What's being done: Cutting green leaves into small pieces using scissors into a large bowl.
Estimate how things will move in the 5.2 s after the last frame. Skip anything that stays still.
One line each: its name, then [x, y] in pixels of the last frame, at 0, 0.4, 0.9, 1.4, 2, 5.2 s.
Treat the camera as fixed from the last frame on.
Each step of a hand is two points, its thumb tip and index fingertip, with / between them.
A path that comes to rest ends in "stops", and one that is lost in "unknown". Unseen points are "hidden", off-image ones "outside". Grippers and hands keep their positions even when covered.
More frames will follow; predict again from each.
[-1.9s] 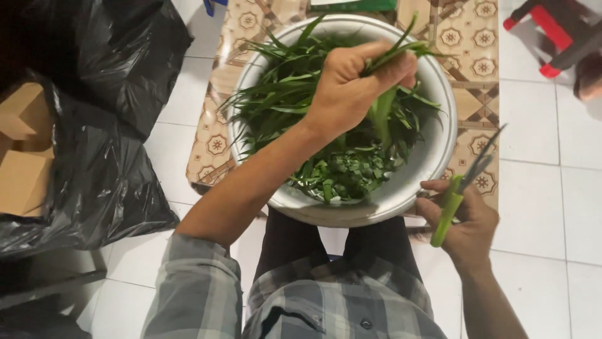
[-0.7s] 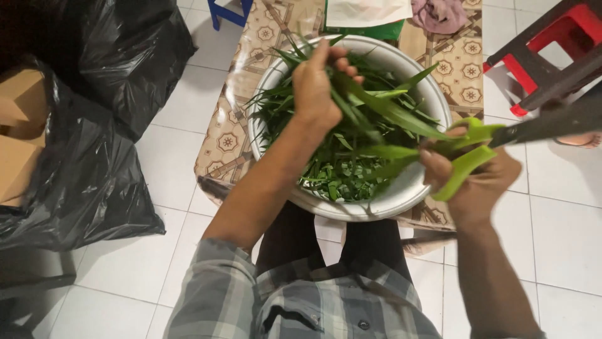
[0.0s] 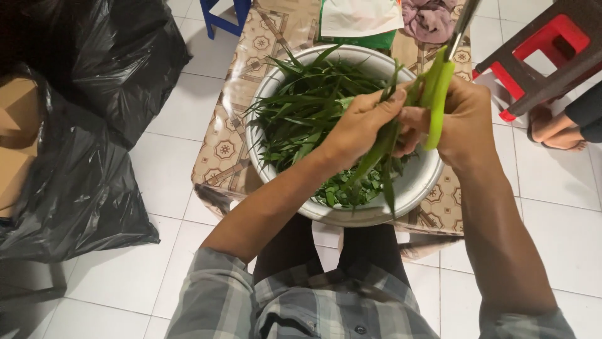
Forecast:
green-handled scissors: [445, 64] [439, 71] [466, 74] [489, 63] [451, 65] [502, 182]
bunch of long green leaves: [388, 132] [378, 137] [392, 115] [390, 149] [368, 157] [352, 138]
left hand: [403, 95]/[424, 92] [408, 111]/[412, 125] [403, 118]/[404, 123] [401, 120]/[408, 132] [388, 86]/[412, 109] [359, 110]/[358, 130]
right hand: [398, 113]/[404, 102] [404, 105]/[414, 102] [406, 107]/[421, 89] [420, 108]/[431, 104] [395, 106]/[405, 98] [442, 166]/[462, 149]

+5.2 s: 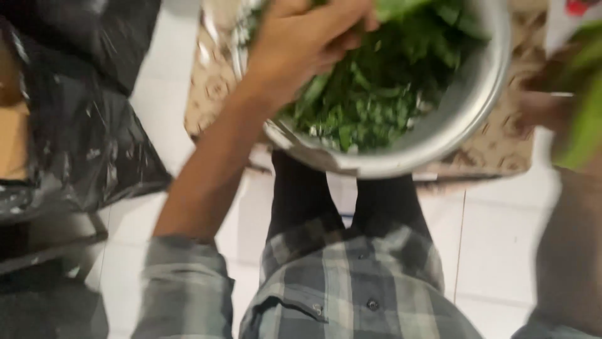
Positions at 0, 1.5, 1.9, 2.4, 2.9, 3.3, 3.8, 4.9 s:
green-handled scissors: [585, 99] outside outside outside outside outside outside [491, 1]
bunch of long green leaves: [353, 52] [404, 0] outside outside [365, 45] [356, 46] [368, 43] [333, 44]
left hand: outside/[363, 35] outside outside outside outside outside [404, 28]/outside outside/[385, 10]
right hand: [490, 81]/[525, 50] outside [372, 7]/outside outside outside outside outside [441, 66]/[435, 52]

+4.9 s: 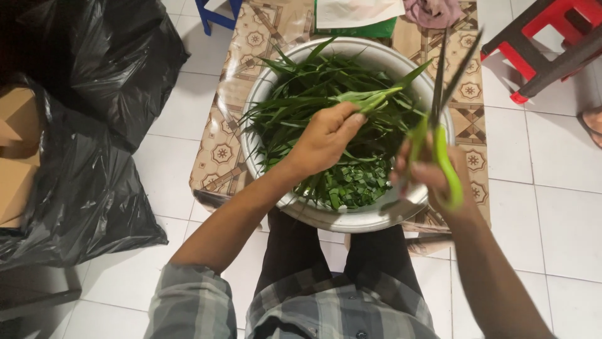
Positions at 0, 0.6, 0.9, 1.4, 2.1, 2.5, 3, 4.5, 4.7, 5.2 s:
green-handled scissors: [435, 125] [411, 180] [411, 179] [408, 185] [406, 199] [405, 197] [435, 198] [422, 189] [418, 208] [409, 198]
bunch of long green leaves: [331, 141] [354, 168] [355, 172] [354, 181] [357, 192] [355, 194] [345, 193] [343, 148] [350, 148] [366, 173]
left hand: [359, 114]/[367, 123] [388, 139]/[403, 140] [389, 148]/[402, 154] [384, 154]/[393, 162] [386, 161]/[392, 174] [388, 162]/[388, 178] [369, 167]/[382, 152] [353, 140]/[354, 157] [360, 141]/[360, 159] [380, 167]/[379, 184]
right hand: [407, 163]/[404, 152] [398, 218]/[402, 219] [397, 211]/[401, 219] [400, 217]/[415, 241] [399, 231]/[405, 251] [396, 226]/[415, 253] [411, 216]/[418, 223] [416, 230]/[413, 235] [415, 253]/[415, 252] [399, 233]/[402, 243]

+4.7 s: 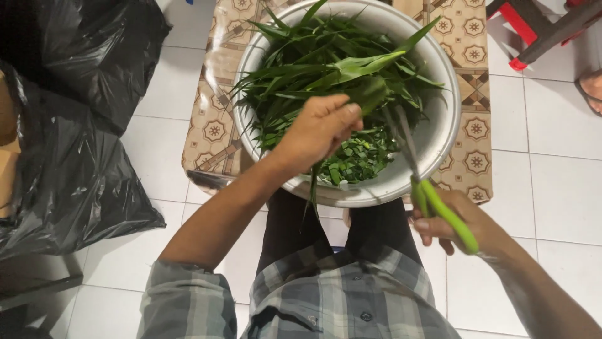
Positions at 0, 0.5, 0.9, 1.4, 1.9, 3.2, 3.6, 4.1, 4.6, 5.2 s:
green-handled scissors: [418, 179] [409, 168] [409, 166] [410, 184] [402, 176] [401, 182] [396, 185] [430, 122] [413, 105] [414, 92]
bunch of long green leaves: [346, 118] [364, 144] [362, 148] [354, 151] [354, 168] [354, 177] [346, 181] [355, 182] [345, 180] [344, 165]
left hand: [356, 110]/[358, 129] [378, 137]/[377, 156] [376, 138]/[377, 156] [369, 135]/[371, 153] [380, 148]/[381, 164] [380, 156]/[383, 169] [374, 156]/[378, 171] [370, 179]/[389, 141] [370, 169]/[396, 145] [373, 145]/[392, 126]
right hand: [415, 225]/[415, 224] [399, 205]/[401, 215] [403, 199]/[414, 220] [408, 213]/[413, 237] [400, 208]/[407, 233] [393, 212]/[405, 238] [392, 226]/[412, 241] [389, 172]/[398, 153] [375, 155]/[387, 141] [376, 141]/[388, 130]

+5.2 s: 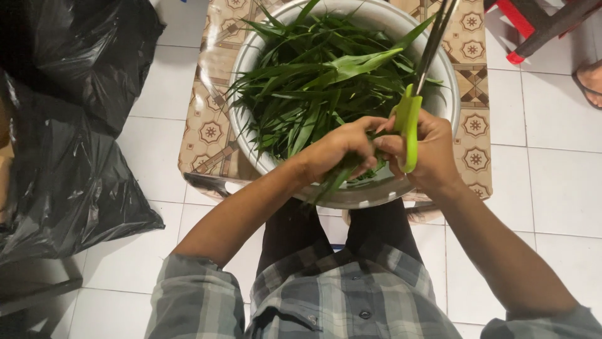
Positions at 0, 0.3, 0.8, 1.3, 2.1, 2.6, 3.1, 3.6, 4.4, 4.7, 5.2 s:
green-handled scissors: [416, 92] [437, 88] [426, 79] [418, 90] [410, 176] [408, 166] [408, 173] [412, 182] [400, 176] [399, 186] [394, 180]
bunch of long green leaves: [345, 168] [357, 150] [356, 151] [351, 149] [361, 123] [371, 140] [372, 145] [363, 147] [362, 156] [361, 156] [354, 165]
left hand: [375, 147]/[393, 127] [367, 148]/[384, 112] [372, 141]/[378, 128] [358, 137]/[367, 147] [360, 118]/[366, 124] [376, 135]/[381, 145] [373, 139]/[375, 157] [366, 133]/[372, 150] [375, 138]/[379, 154] [368, 142]/[375, 155] [371, 151]/[375, 165]
right hand: [377, 142]/[390, 132] [386, 136]/[397, 118] [377, 125]/[390, 118] [376, 129]/[388, 120] [404, 215]/[412, 217] [398, 199]/[414, 219] [400, 205]/[412, 232] [407, 212]/[407, 236] [395, 215]/[409, 231] [395, 219]/[398, 236] [387, 213]/[405, 233]

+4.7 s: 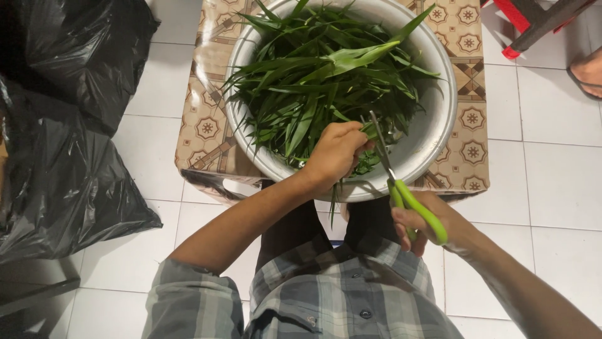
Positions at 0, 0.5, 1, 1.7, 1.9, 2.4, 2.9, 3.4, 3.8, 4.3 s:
green-handled scissors: [393, 180] [388, 174] [408, 164] [405, 92] [411, 81] [409, 71] [418, 135] [399, 162] [400, 158] [398, 167]
bunch of long green leaves: [356, 151] [348, 160] [332, 138] [354, 147] [353, 148] [358, 132] [350, 107] [366, 121] [368, 122] [364, 132]
left hand: [362, 137]/[369, 150] [365, 146]/[369, 160] [345, 113]/[356, 140] [361, 102]/[379, 113] [368, 122]/[381, 130] [350, 144]/[359, 119] [344, 109]/[349, 120] [362, 121]/[375, 124] [363, 123]/[372, 124] [361, 131]/[369, 133]
right hand: [389, 213]/[393, 230] [382, 208]/[400, 227] [403, 202]/[409, 208] [358, 136]/[370, 124] [367, 133]/[379, 121] [366, 127]/[377, 118] [406, 178]/[404, 188] [391, 204]/[398, 208] [391, 194]/[402, 212] [394, 205]/[409, 225]

